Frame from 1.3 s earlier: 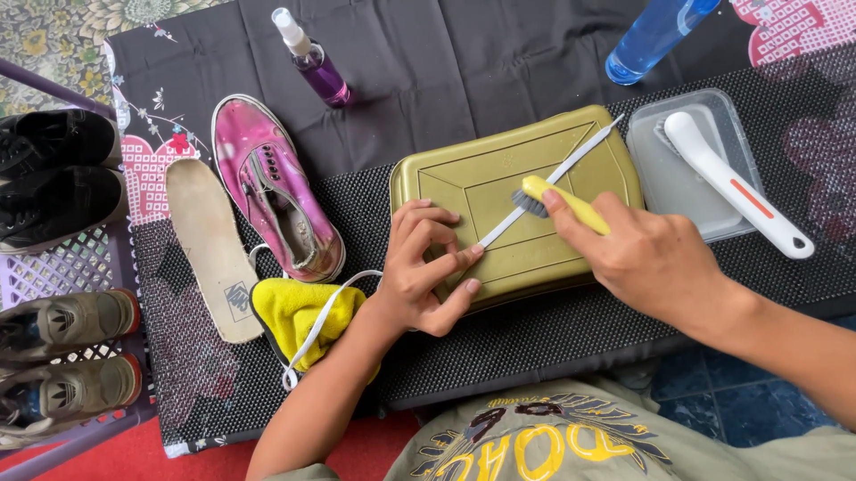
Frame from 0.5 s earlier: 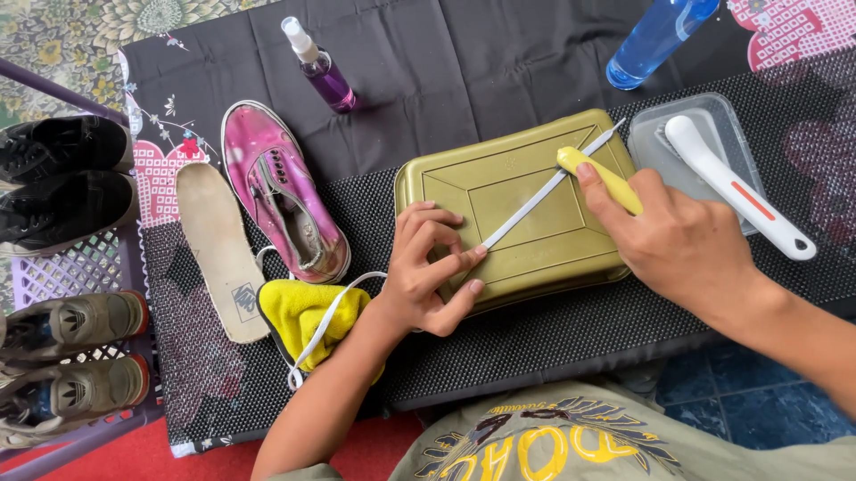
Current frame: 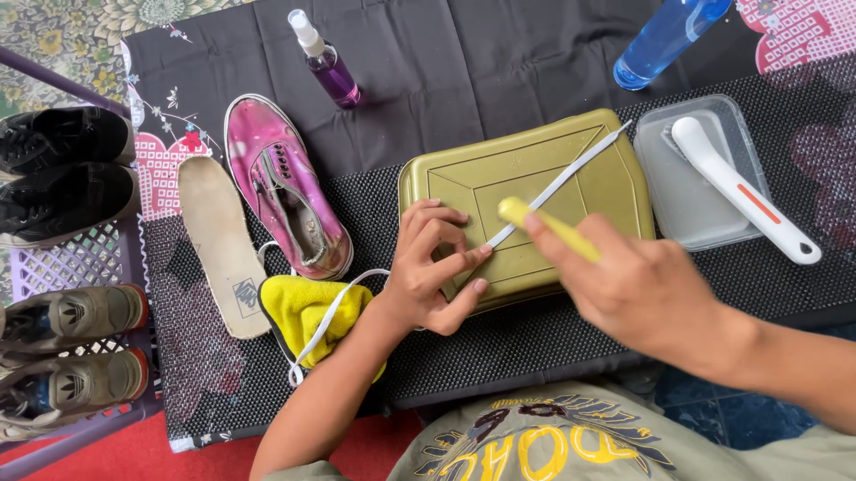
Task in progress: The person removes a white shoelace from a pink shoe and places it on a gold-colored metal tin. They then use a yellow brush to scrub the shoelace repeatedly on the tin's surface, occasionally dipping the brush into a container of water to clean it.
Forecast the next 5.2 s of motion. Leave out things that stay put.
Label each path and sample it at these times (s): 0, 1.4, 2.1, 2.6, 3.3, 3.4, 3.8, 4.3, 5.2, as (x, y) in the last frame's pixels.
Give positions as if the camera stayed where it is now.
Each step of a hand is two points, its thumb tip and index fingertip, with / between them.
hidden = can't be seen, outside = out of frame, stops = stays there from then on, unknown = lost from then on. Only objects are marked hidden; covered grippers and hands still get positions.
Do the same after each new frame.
yellow scrub brush: (551, 228) (600, 182) (562, 223) (540, 236) (583, 199) (587, 194) (603, 181) (542, 239) (582, 199)
right hand: (572, 254)/(524, 216) (644, 205)/(579, 171) (582, 251)/(540, 210) (581, 251)/(525, 229) (631, 219)/(568, 192) (636, 213)/(573, 188) (639, 196)/(586, 169) (560, 265)/(519, 229) (626, 223)/(566, 193)

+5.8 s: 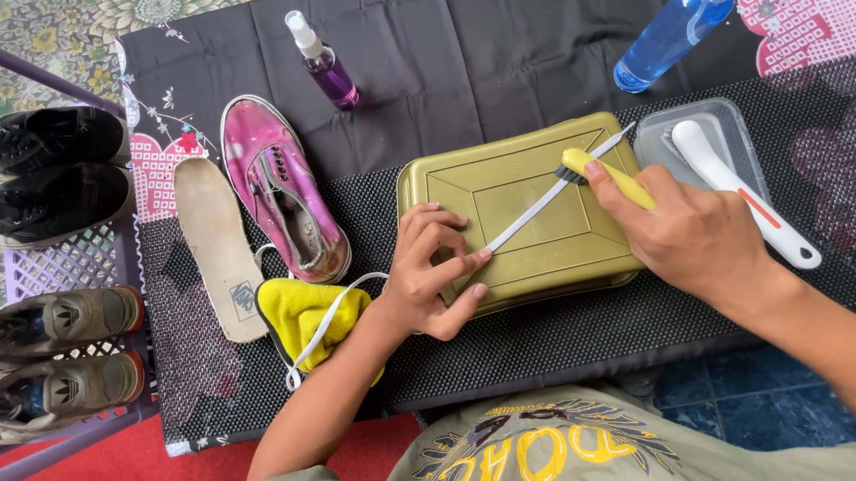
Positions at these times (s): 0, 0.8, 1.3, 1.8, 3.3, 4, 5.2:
yellow scrub brush: (609, 176) (535, 239) (570, 209) (600, 186) (564, 216) (606, 177) (567, 214)
right hand: (652, 189)/(591, 167) (573, 261)/(516, 235) (609, 223)/(556, 203) (642, 205)/(584, 179) (598, 233)/(547, 210) (638, 195)/(590, 170) (586, 235)/(549, 207)

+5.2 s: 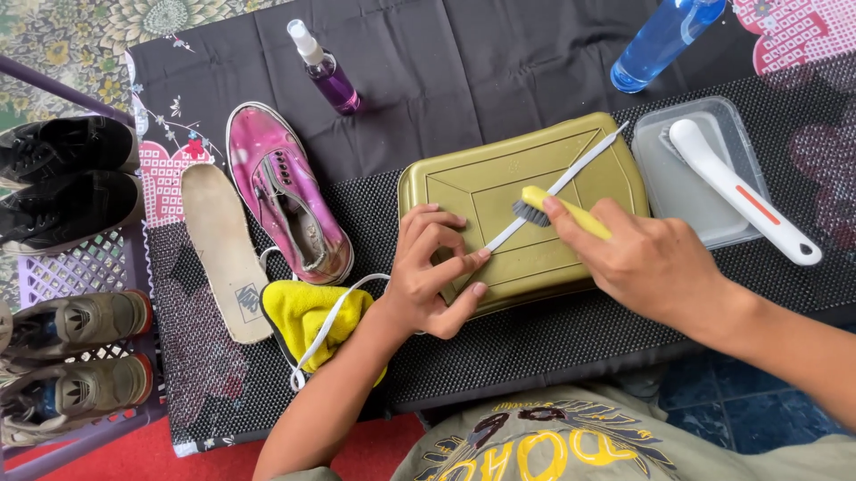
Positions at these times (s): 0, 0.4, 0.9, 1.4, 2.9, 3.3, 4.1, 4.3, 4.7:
yellow scrub brush: (567, 212) (606, 175) (559, 224) (544, 231) (580, 183) (577, 154) (588, 126) (597, 111) (703, 149)
right hand: (586, 233)/(549, 205) (632, 192)/(589, 165) (579, 254)/(536, 213) (575, 251)/(528, 225) (589, 201)/(586, 172) (575, 172)/(589, 161) (584, 151)/(599, 135) (596, 142)/(611, 119) (708, 172)/(718, 123)

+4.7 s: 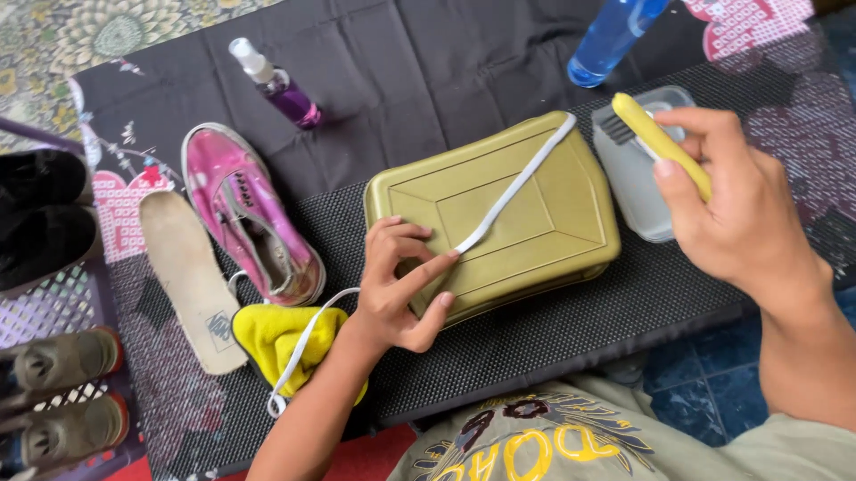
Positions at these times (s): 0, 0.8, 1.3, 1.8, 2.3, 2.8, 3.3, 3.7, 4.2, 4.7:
yellow scrub brush: (659, 143) (663, 194) (659, 193) (659, 193) (657, 191) (712, 181) (698, 205) (634, 207) (495, 238) (516, 219)
white shoelace: (469, 242) (474, 235) (472, 235) (473, 236) (474, 233) (472, 237) (469, 237) (468, 239) (453, 249) (458, 243)
right hand: (665, 165)/(671, 117) (671, 215)/(666, 184) (666, 217)/(663, 183) (666, 217)/(662, 183) (666, 214)/(663, 181) (722, 200)/(722, 163) (702, 222)/(712, 192) (645, 219)/(640, 185) (517, 263)/(482, 232) (542, 236)/(502, 212)

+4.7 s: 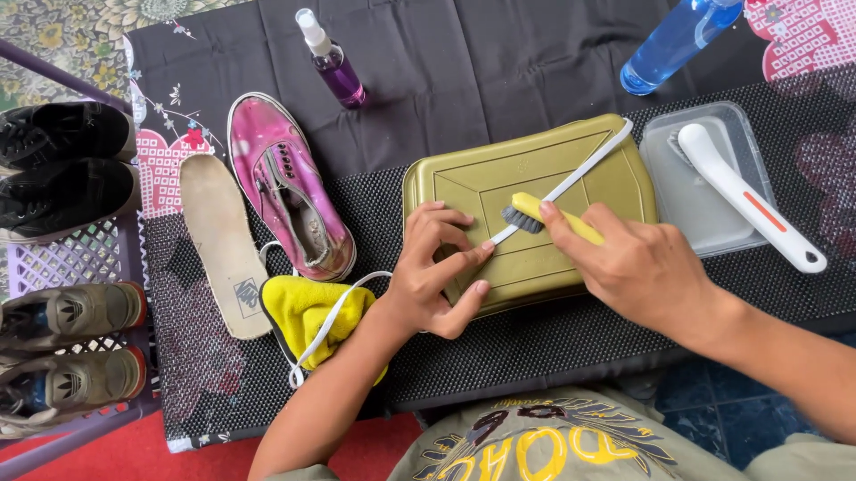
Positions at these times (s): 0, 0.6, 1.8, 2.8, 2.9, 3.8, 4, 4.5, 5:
yellow scrub brush: (558, 218) (601, 179) (594, 190) (558, 221) (568, 214) (561, 229) (538, 239) (579, 205) (613, 187)
right hand: (582, 238)/(545, 209) (616, 201)/(587, 170) (618, 212)/(579, 180) (593, 238)/(547, 213) (600, 231)/(559, 204) (580, 258)/(536, 212) (553, 260)/(524, 236) (608, 224)/(567, 200) (635, 201)/(596, 182)

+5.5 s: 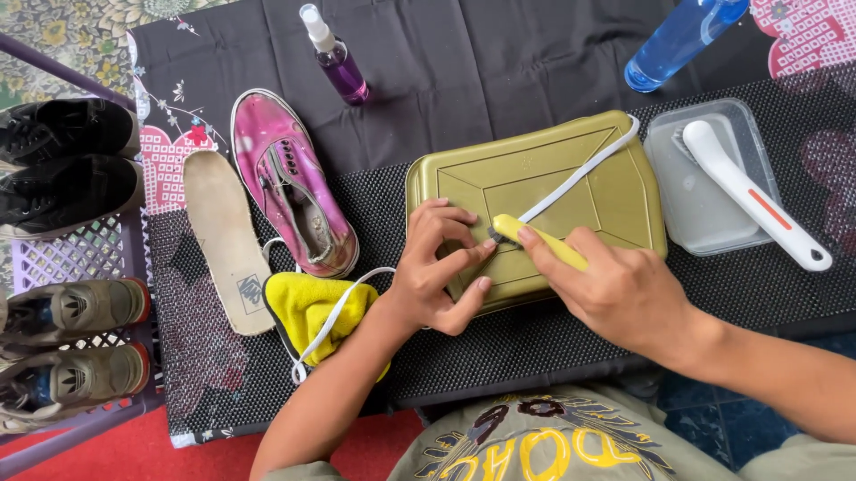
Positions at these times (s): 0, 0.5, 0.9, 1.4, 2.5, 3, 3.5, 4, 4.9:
yellow scrub brush: (539, 240) (580, 201) (608, 181) (538, 240) (606, 186) (556, 228) (606, 187) (616, 182) (572, 206)
right hand: (556, 261)/(521, 235) (615, 224)/(567, 198) (643, 199)/(591, 173) (556, 262)/(519, 229) (623, 220)/(586, 174) (580, 247)/(541, 220) (648, 201)/(595, 179) (639, 209)/(594, 169) (612, 224)/(560, 202)

